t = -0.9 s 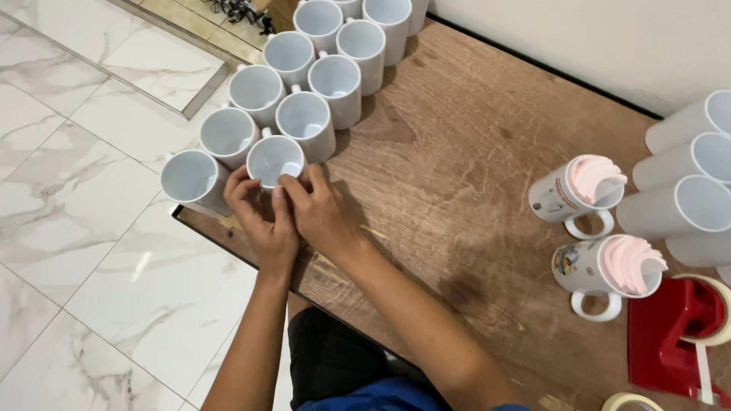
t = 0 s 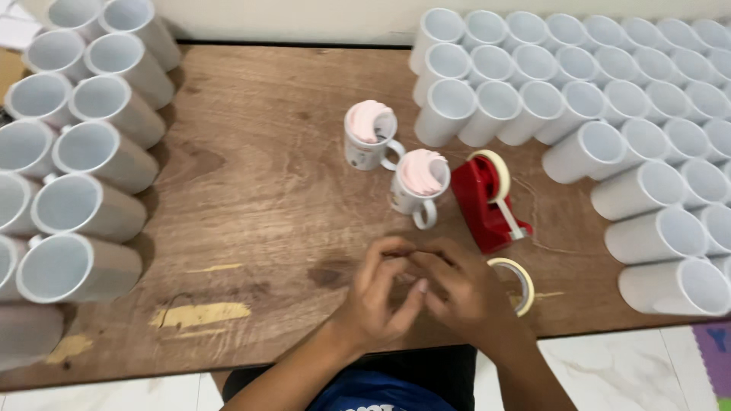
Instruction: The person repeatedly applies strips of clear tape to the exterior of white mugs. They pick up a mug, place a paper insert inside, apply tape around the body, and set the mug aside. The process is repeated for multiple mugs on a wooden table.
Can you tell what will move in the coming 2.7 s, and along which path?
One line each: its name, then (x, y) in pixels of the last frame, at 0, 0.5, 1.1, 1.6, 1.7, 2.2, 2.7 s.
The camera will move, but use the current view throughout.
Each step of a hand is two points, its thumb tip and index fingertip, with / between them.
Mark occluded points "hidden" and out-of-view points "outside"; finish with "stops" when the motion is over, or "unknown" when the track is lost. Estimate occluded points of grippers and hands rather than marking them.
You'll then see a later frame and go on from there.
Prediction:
plain white mug: (674, 288) (716, 250) outside (596, 262) (583, 250) (532, 205) (519, 199)
left hand: (421, 282)/(413, 266) (638, 284)/(644, 268) (591, 302)/(593, 292) (499, 277)/(500, 230) (499, 275)/(501, 226) (476, 244)/(475, 207) (463, 233)/(464, 203)
right hand: (423, 282)/(410, 259) (647, 266)/(676, 246) (670, 293)/(703, 317) (557, 299)/(572, 289) (551, 287)/(561, 277) (524, 254)/(541, 246) (508, 245)/(524, 237)

